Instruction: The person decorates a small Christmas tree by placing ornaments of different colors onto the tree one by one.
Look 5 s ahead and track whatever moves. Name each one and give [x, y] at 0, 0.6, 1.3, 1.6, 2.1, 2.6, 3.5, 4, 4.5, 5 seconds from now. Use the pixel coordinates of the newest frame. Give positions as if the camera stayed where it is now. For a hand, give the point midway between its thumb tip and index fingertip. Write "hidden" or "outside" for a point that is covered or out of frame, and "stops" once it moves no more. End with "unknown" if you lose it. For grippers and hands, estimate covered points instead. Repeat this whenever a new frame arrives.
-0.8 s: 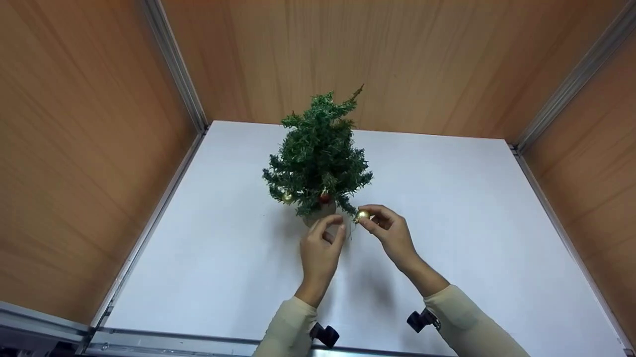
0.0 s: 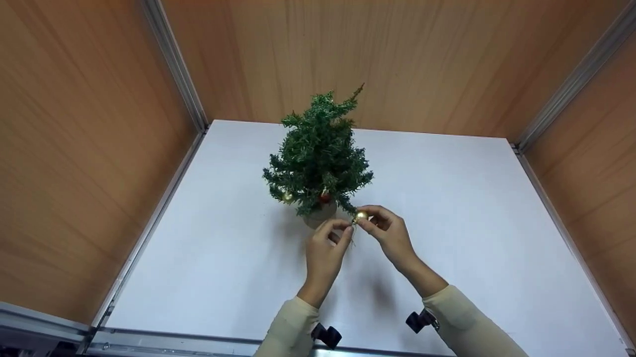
small gold ball ornament: [362, 217] [363, 219] [363, 224] [362, 230] [356, 237] [356, 238] [355, 244] [358, 240] [359, 231] [361, 217]
left hand: [347, 226] [344, 226] [342, 224] [343, 223] [345, 224] [348, 225] [353, 226] [355, 222] [356, 212] [357, 201]
right hand: [353, 215] [354, 217] [357, 222] [354, 228] [350, 235] [348, 237] [353, 229] [355, 225] [357, 214] [358, 199]

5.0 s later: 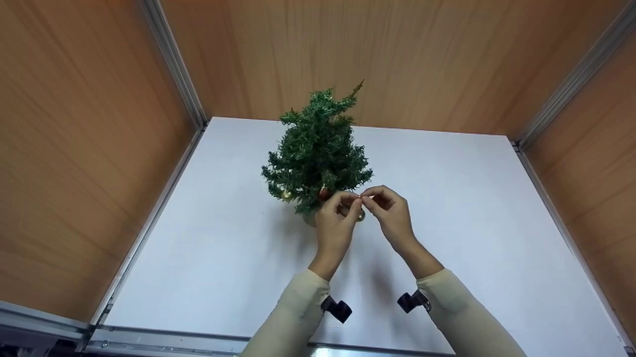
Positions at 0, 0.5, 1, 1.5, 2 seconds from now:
small gold ball ornament: [360, 215] [362, 206] [360, 199] [357, 196] [358, 194]
left hand: [356, 199] [358, 191] [354, 182] [350, 177] [347, 174]
right hand: [357, 197] [359, 187] [357, 177] [356, 174] [356, 170]

